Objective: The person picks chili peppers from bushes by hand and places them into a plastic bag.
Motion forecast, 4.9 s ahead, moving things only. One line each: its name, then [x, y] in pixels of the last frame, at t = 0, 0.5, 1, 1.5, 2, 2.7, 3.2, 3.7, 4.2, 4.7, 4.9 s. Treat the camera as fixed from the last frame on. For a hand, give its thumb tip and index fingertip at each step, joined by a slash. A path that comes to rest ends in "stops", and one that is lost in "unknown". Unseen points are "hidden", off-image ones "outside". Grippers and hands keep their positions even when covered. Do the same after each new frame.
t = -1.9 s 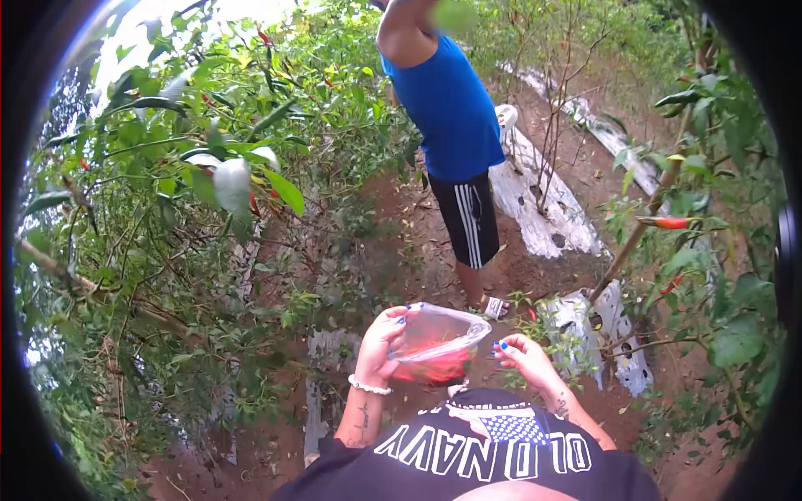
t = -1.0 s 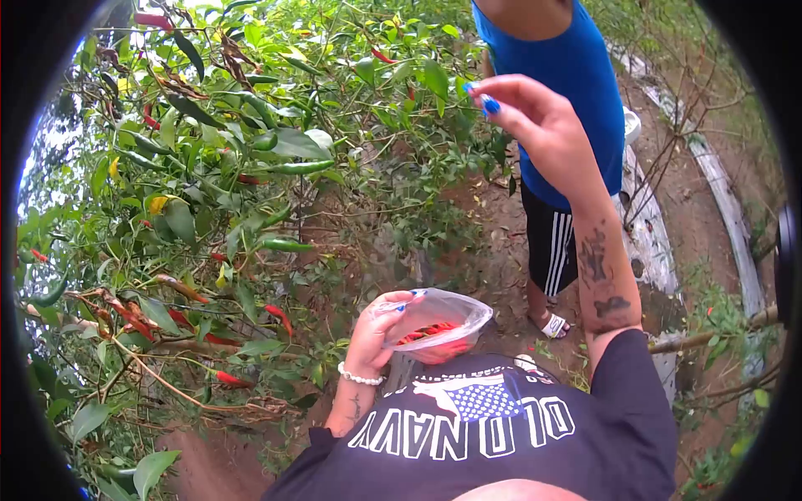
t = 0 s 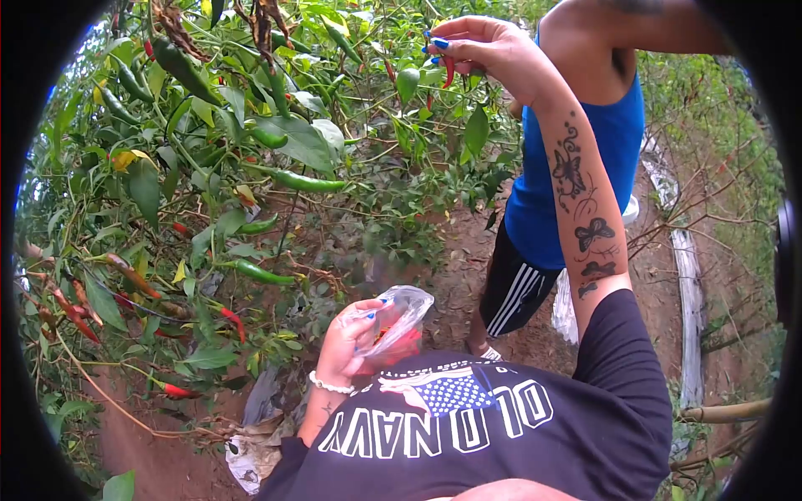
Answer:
clear plastic bag of red chilies: [396, 326] [397, 325] [392, 336] [386, 333] [386, 334] [396, 326] [393, 311] [391, 267] [399, 228] [442, 288] [431, 287]
red chili pepper: [447, 71] [459, 77] [443, 98] [466, 83] [468, 94] [465, 210] hidden hidden hidden hidden hidden
left hand: [371, 319]/[378, 305] [376, 317]/[384, 304] [377, 326]/[385, 311] [376, 326]/[385, 312] [373, 330]/[381, 316] [367, 315]/[372, 295] [363, 293]/[369, 274] [350, 227]/[364, 204] [352, 182]/[352, 158] [400, 230]/[394, 187] [394, 232]/[373, 177]
right hand: [449, 45]/[436, 35] [457, 58]/[437, 45] [434, 70]/[414, 71] [464, 56]/[438, 48] [457, 58]/[432, 59] [474, 198]/[479, 171] [396, 306]/[391, 285] [436, 268]/[435, 245] [457, 194]/[462, 177] [481, 207]/[500, 184] [472, 199]/[496, 173]

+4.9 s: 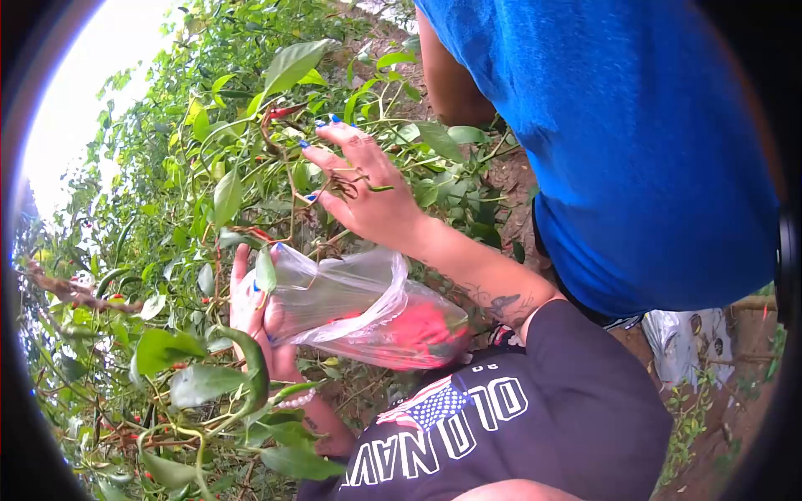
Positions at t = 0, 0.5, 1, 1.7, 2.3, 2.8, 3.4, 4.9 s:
clear plastic bag of red chilies: [370, 309] [380, 306] [383, 311] [403, 348] [410, 296] [415, 260] [484, 288] [547, 121]
leafy chili branch: [288, 175] [288, 175] [288, 175] [332, 252] [440, 181] [399, 170] [432, 276] [470, 325]
left hand: [261, 293]/[242, 250] [256, 302]/[240, 258] [284, 296]/[255, 269] [302, 329]/[287, 310] [325, 266]/[311, 263] [338, 229]/[325, 245] [451, 323]/[443, 376] [539, 118]/[536, 133]
right hand: [325, 195]/[309, 153] [332, 180]/[319, 134] [331, 196]/[343, 124] [381, 221]/[383, 163] [463, 211]/[402, 207] [413, 189]/[402, 210] [424, 197]/[417, 220] [517, 284]/[486, 317]

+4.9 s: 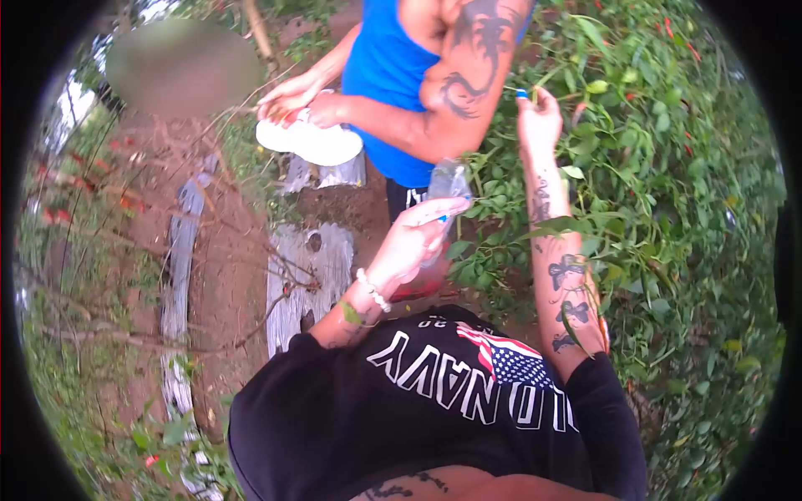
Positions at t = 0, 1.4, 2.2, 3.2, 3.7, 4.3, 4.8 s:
clear plastic bag of red chilies: [439, 225] [587, 190] [548, 271] [578, 452] [582, 432] [581, 437] [576, 444]
left hand: [445, 231]/[463, 207] [557, 119]/[578, 105] [517, 238]/[538, 251] [578, 445]/[570, 453] [581, 427]/[578, 440] [579, 434]/[576, 445] [573, 438]/[572, 450]
right hand: [519, 98]/[534, 90] [643, 392]/[651, 341] [685, 365]/[689, 353] outside outside outside outside

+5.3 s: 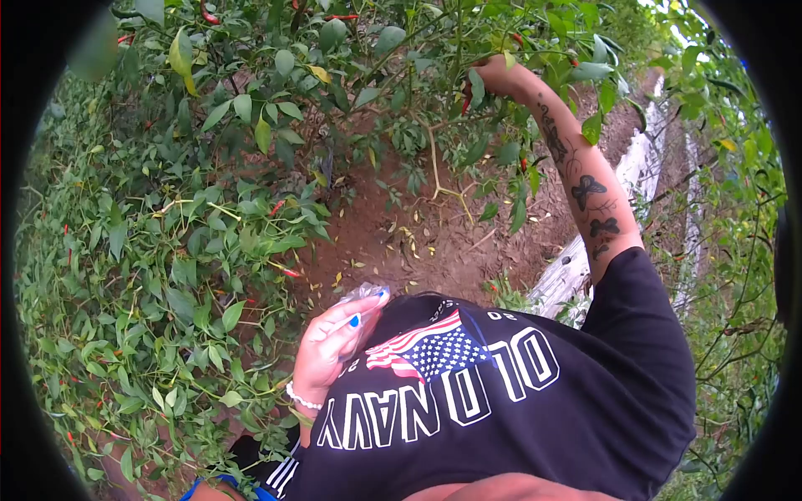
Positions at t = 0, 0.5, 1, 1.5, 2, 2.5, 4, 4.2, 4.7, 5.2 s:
clear plastic bag of red chilies: [362, 309] [395, 308] [449, 271] [499, 232] [534, 190] [556, 162] [538, 80] [540, 72] [537, 79] [544, 80]
red chili pepper: [466, 101] [464, 97] [442, 95] hidden hidden hidden hidden hidden hidden hidden
left hand: [357, 323]/[372, 301] [382, 310]/[392, 289] [441, 266]/[446, 251] [495, 211]/[496, 208] [560, 187]/[557, 183] [560, 150]/[558, 143] [538, 70]/[526, 65] [538, 67]/[524, 62] [541, 84]/[527, 77] [546, 85]/[536, 79]
right hand: [464, 74]/[471, 79] [462, 78]/[473, 81] [450, 66]/[451, 63] [456, 68]/[443, 67] [611, 174]/[609, 169] [556, 166]/[555, 165] [542, 94]/[534, 92] [544, 76]/[537, 74] [534, 28]/[527, 26] outside

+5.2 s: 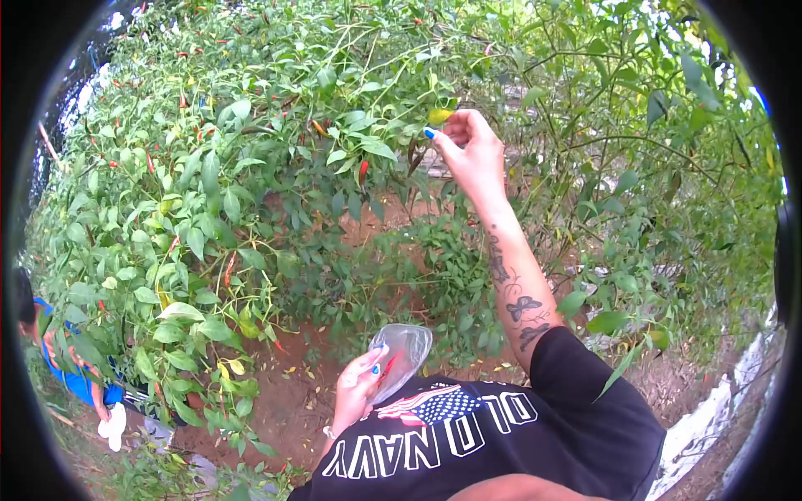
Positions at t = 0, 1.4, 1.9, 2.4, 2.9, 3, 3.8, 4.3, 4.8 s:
clear plastic bag of red chilies: [397, 359] [468, 372] [597, 403] [676, 428] [704, 419] [710, 412] [723, 355] [734, 341] [737, 333]
left hand: [377, 371]/[378, 352] [442, 364]/[456, 346] [584, 397]/[597, 386] [676, 414]/[681, 413] [701, 412]/[704, 416] [708, 405]/[711, 409] [721, 358]/[723, 354] [735, 343]/[733, 335] [737, 326]/[735, 322]
right hand: [433, 134]/[448, 125] [549, 383]/[547, 371] [661, 418]/[661, 410] [671, 467]/[671, 464] [680, 456]/[682, 455] [691, 445]/[692, 443] [733, 369]/[733, 364] [745, 350]/[744, 345] [756, 318]/[756, 314]

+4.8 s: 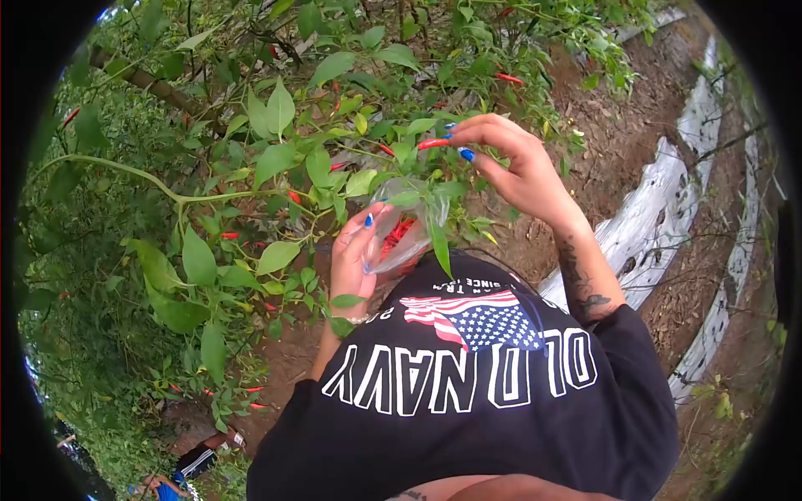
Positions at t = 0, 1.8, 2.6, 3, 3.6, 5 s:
clear plastic bag of red chilies: [403, 230] [538, 164] [524, 162] [524, 162] [531, 155] [553, 135]
left hand: [372, 225]/[378, 206] [521, 182]/[512, 165] [505, 180]/[498, 165] [504, 179]/[501, 165] [510, 168]/[508, 155] [527, 79]/[527, 78]
right hand: [474, 153]/[462, 141] outside outside [500, 3]/outside outside [580, 66]/[563, 60]

